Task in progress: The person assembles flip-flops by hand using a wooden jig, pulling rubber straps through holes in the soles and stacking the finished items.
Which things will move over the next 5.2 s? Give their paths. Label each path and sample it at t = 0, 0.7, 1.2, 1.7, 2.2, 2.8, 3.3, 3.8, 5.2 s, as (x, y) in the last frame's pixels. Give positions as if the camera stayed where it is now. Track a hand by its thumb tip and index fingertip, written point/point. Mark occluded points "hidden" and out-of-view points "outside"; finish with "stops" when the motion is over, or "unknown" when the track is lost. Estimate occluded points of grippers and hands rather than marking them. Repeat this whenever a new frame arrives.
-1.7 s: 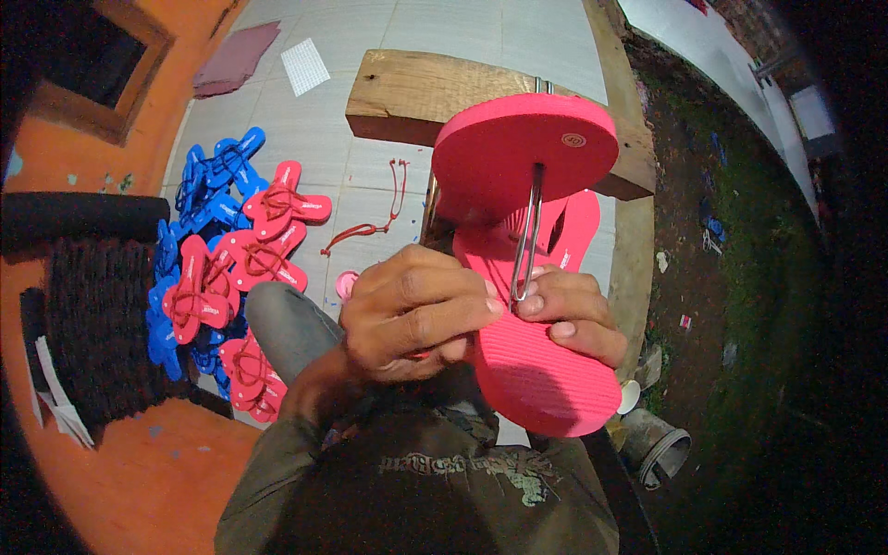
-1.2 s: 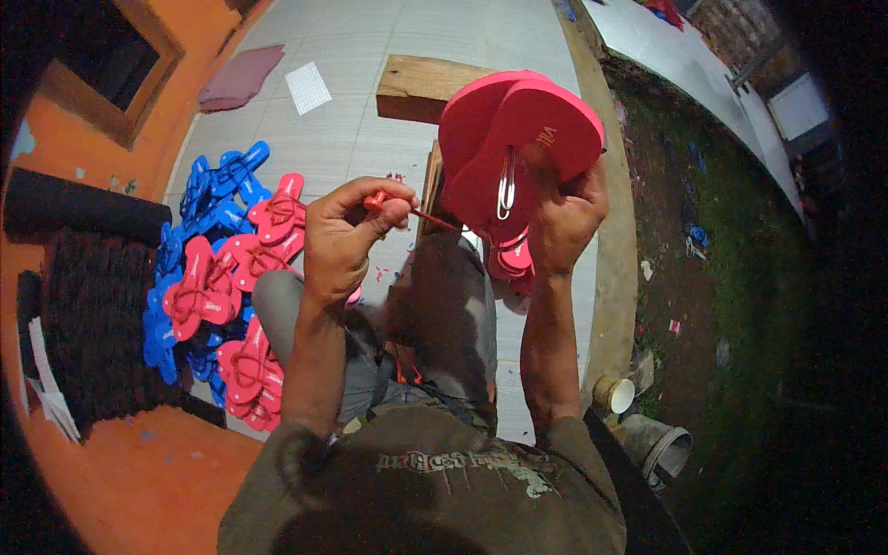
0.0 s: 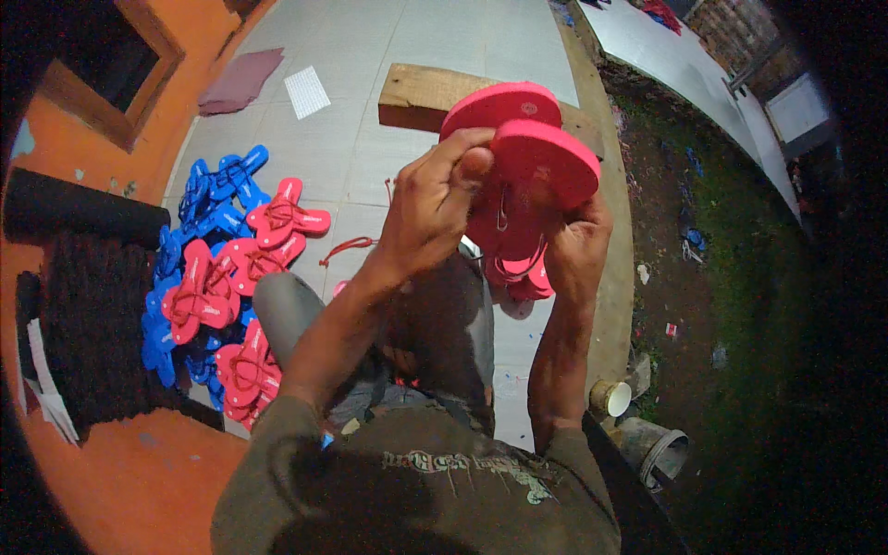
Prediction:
pink flip-flop: (534, 187) (544, 212) (549, 213) (510, 287) (486, 316) (285, 274) (412, 324) (393, 339) hidden
pink flip-flop: (493, 111) (493, 111) (493, 111) (493, 111) (493, 111) (493, 111) (493, 111) (493, 111) (489, 344)
red rubber strap: hidden (505, 288) (508, 267) (478, 335) (462, 331) (294, 281) hidden hidden hidden
red rubber strap: hidden hidden hidden hidden hidden (389, 318) (460, 314) (456, 241) (454, 415)
left hand: (501, 161)/(500, 144) (518, 200)/(514, 181) (523, 210)/(521, 184) (479, 323)/(443, 296) (444, 358)/(434, 357) (258, 276)/(243, 265) (399, 298)/(392, 286) (442, 249)/(448, 240) (477, 236)/(460, 208)
right hand: (539, 184)/(545, 161) (538, 240)/(549, 214) (541, 245)/(554, 211) (514, 307)/(519, 288) (503, 285)/(507, 271) (394, 331)/(405, 324) (461, 310)/(455, 313) (486, 262)/(488, 245) (497, 296)/(497, 264)

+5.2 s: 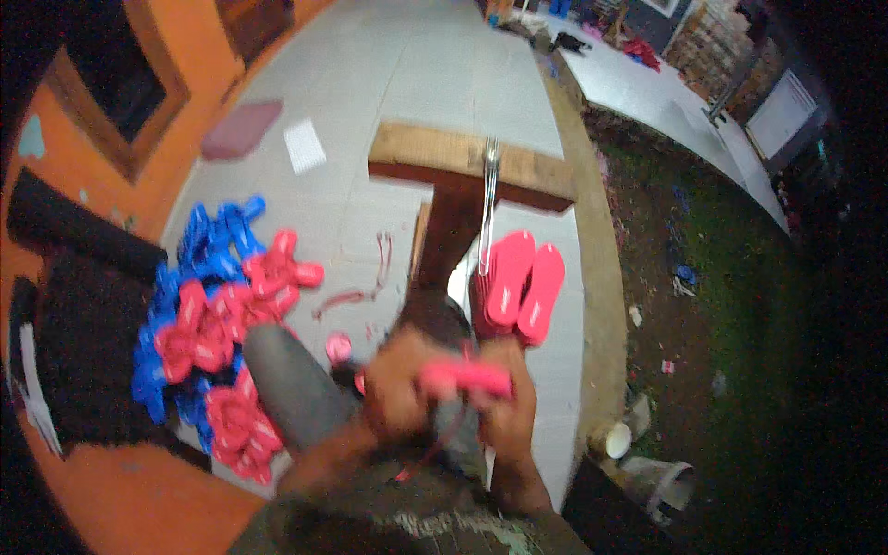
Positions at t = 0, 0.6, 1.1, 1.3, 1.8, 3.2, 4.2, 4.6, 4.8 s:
pink flip-flop: (462, 377) (442, 291) (433, 303) (441, 337) (451, 314) (459, 193) stops
red rubber strap: (433, 447) (435, 361) hidden hidden hidden (420, 319) (408, 166) (448, 267) (478, 263)
left hand: (441, 274)/(425, 251) (389, 331)/(420, 319) (423, 308)/(417, 280) (431, 335)/(441, 303) (440, 301)/(453, 279) (402, 351)/(396, 339) (432, 153)/(419, 152) (463, 132)/(448, 128) (483, 134)/(459, 139)
right hand: (466, 331)/(464, 302) (485, 321)/(493, 297) (445, 309)/(450, 283) (464, 320)/(463, 295) (480, 302)/(483, 275) (447, 367)/(448, 343) (544, 260)/(541, 240) (493, 235)/(478, 245) (497, 264)/(470, 268)

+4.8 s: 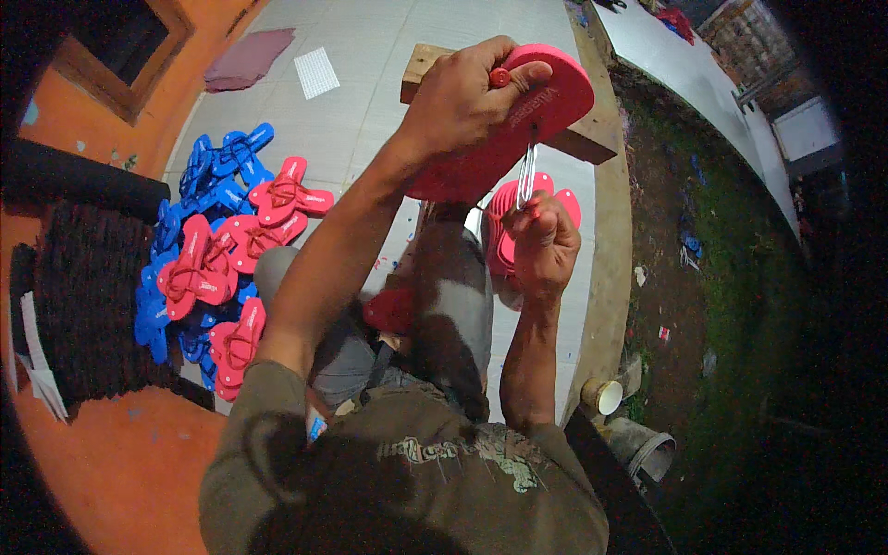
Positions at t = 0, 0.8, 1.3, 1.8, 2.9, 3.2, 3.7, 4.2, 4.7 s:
pink flip-flop: (502, 128) (516, 146) (487, 284) (525, 294) (546, 141) (548, 143) (543, 141) (539, 162) (502, 270)
red rubber strap: (527, 211) (524, 233) (551, 233) (579, 233) (435, 175) (487, 178) (505, 196) hidden hidden
left hand: (553, 75)/(520, 75) (526, 93)/(533, 109) (495, 301)/(490, 263) (498, 262)/(507, 228) (406, 152)/(425, 147) (489, 182)/(482, 181) (509, 192)/(506, 212) (535, 126)/(525, 122) (449, 275)/(439, 263)
right hand: (548, 215)/(516, 213) (574, 140)/(553, 135) (493, 296)/(511, 270) (542, 291)/(532, 246) (555, 140)/(576, 116) (560, 141)/(575, 113) (554, 149)/(559, 112) (550, 169)/(553, 142) (492, 279)/(499, 260)

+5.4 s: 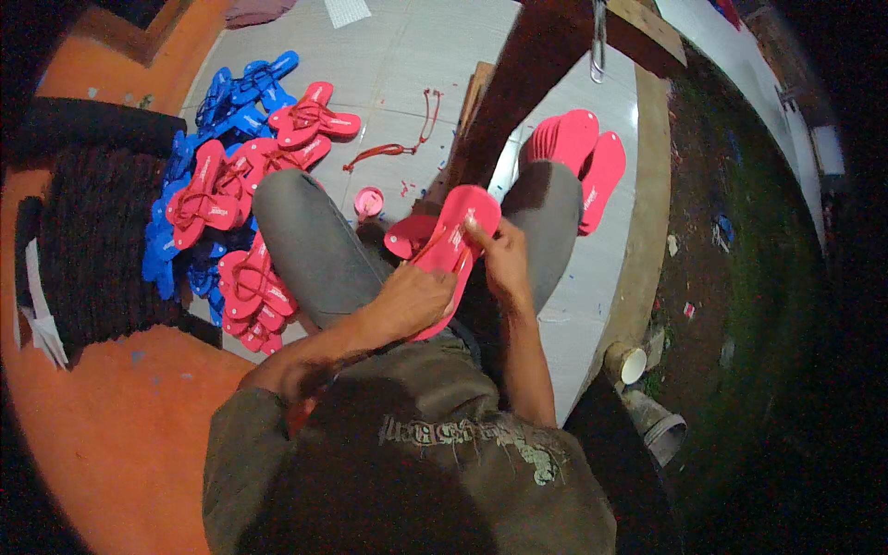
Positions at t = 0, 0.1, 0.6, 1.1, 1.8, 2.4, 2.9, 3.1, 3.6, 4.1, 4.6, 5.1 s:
pink flip-flop: (411, 236) (411, 236) hidden hidden (429, 216) (492, 283) (481, 291) (480, 298) (471, 310) (451, 308) (206, 222) (226, 265)
pink flip-flop: (450, 259) (448, 256) (456, 201) (471, 209) (330, 146) (461, 161) (453, 171) (451, 177) (466, 235) (481, 298) (190, 199) (226, 260)
red rubber strap: hidden hidden hidden hidden hidden (502, 280) (490, 283) (487, 292) (478, 293) (460, 297) (195, 219) hidden
red rubber strap: (441, 259) (440, 255) (430, 204) (452, 212) (314, 159) (448, 163) (438, 170) (437, 176) (463, 228) (464, 284) (188, 208) hidden
left hand: (452, 291)/(443, 281) (441, 295)/(432, 282) (362, 205)/(357, 200) (450, 252)/(440, 238) (239, 155)/(249, 141) (409, 97)/(420, 94) (406, 109)/(413, 105) (405, 108)/(414, 110) (445, 168)/(445, 167) (454, 248)/(465, 239) (181, 266)/(184, 243) (190, 295)/(191, 307)
right hand: (467, 218)/(462, 218) (469, 221)/(465, 224) (503, 175)/(496, 171) (511, 184)/(512, 178) (427, 201)/(445, 188) (545, 263)/(560, 243) (516, 274)/(524, 255) (516, 282)/(525, 268) (502, 286)/(516, 272) (474, 282)/(489, 267) (474, 256)/(512, 220) (475, 258)/(513, 220)

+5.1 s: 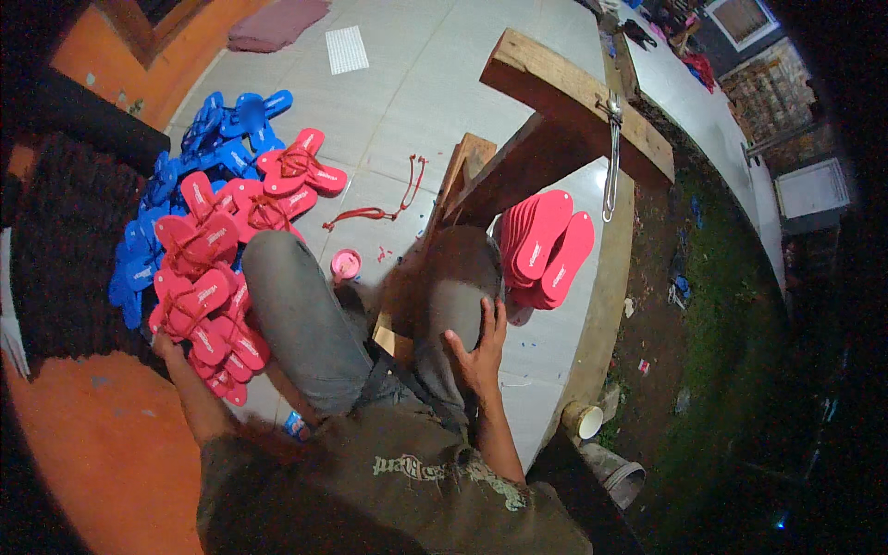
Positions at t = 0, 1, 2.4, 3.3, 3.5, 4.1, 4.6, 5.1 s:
pair of red rubber straps: (382, 211) (387, 205) (424, 206) (424, 210) (444, 157) (482, 241) (455, 146) (460, 126)
pink flip-flop sole: (542, 234) (542, 234) (542, 234) (550, 229) (544, 229) (512, 286) (575, 253) (582, 230)
left hand: (154, 332)/(154, 344) (398, 213)/(394, 215) (454, 220)/(453, 211) (438, 190)/(439, 187) (391, 124)/(396, 137) (510, 269)/(500, 256) (529, 267)/(562, 251) (540, 235)/(571, 218)
right hand: (451, 333)/(488, 299) (453, 290)/(497, 264) (466, 226)/(455, 232) (545, 229)/(559, 231) (525, 232)/(556, 234) (524, 288)/(558, 263) (592, 287)/(596, 263) (595, 260)/(608, 236)

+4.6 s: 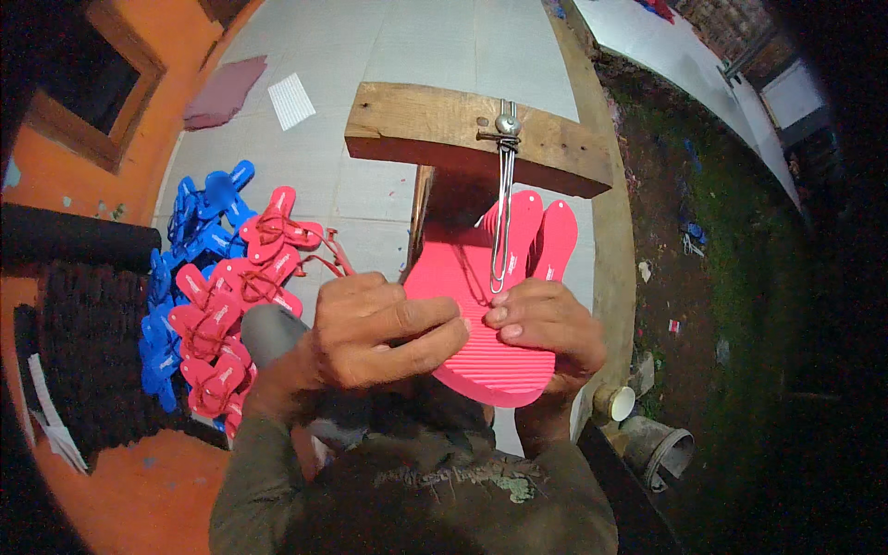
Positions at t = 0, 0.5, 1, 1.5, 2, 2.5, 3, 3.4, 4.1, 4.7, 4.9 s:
pair of red rubber straps: (330, 254) (340, 220) (298, 299) (345, 247) (357, 277) (389, 331) (485, 332) (519, 329) (562, 327) (472, 322) (473, 310)
pink flip-flop sole: (475, 326) (483, 288) (474, 273) (485, 176) stops
pink flip-flop sole: (555, 240) (555, 240) (554, 241) (554, 242) (553, 243) (539, 309) (440, 369) (446, 403) (418, 390) stops
left hand: (433, 346)/(456, 330) (437, 312)/(461, 292) (476, 270)/(429, 201) (484, 163)/(415, 131) (383, 239)/(367, 237) (393, 264)/(396, 274) (388, 241)/(413, 268) (485, 274)/(485, 271) (493, 300)/(496, 300) (481, 318)/(494, 310) (445, 326)/(450, 309)
right hand: (505, 353)/(502, 330) (505, 323)/(516, 295) (496, 272)/(567, 219) (520, 164)/(624, 160) (532, 271)/(568, 265) (508, 354)/(548, 332) (439, 414)/(484, 371) (469, 430)/(494, 400) (600, 310)/(578, 294) (461, 335)/(469, 314) (486, 310)/(489, 298)

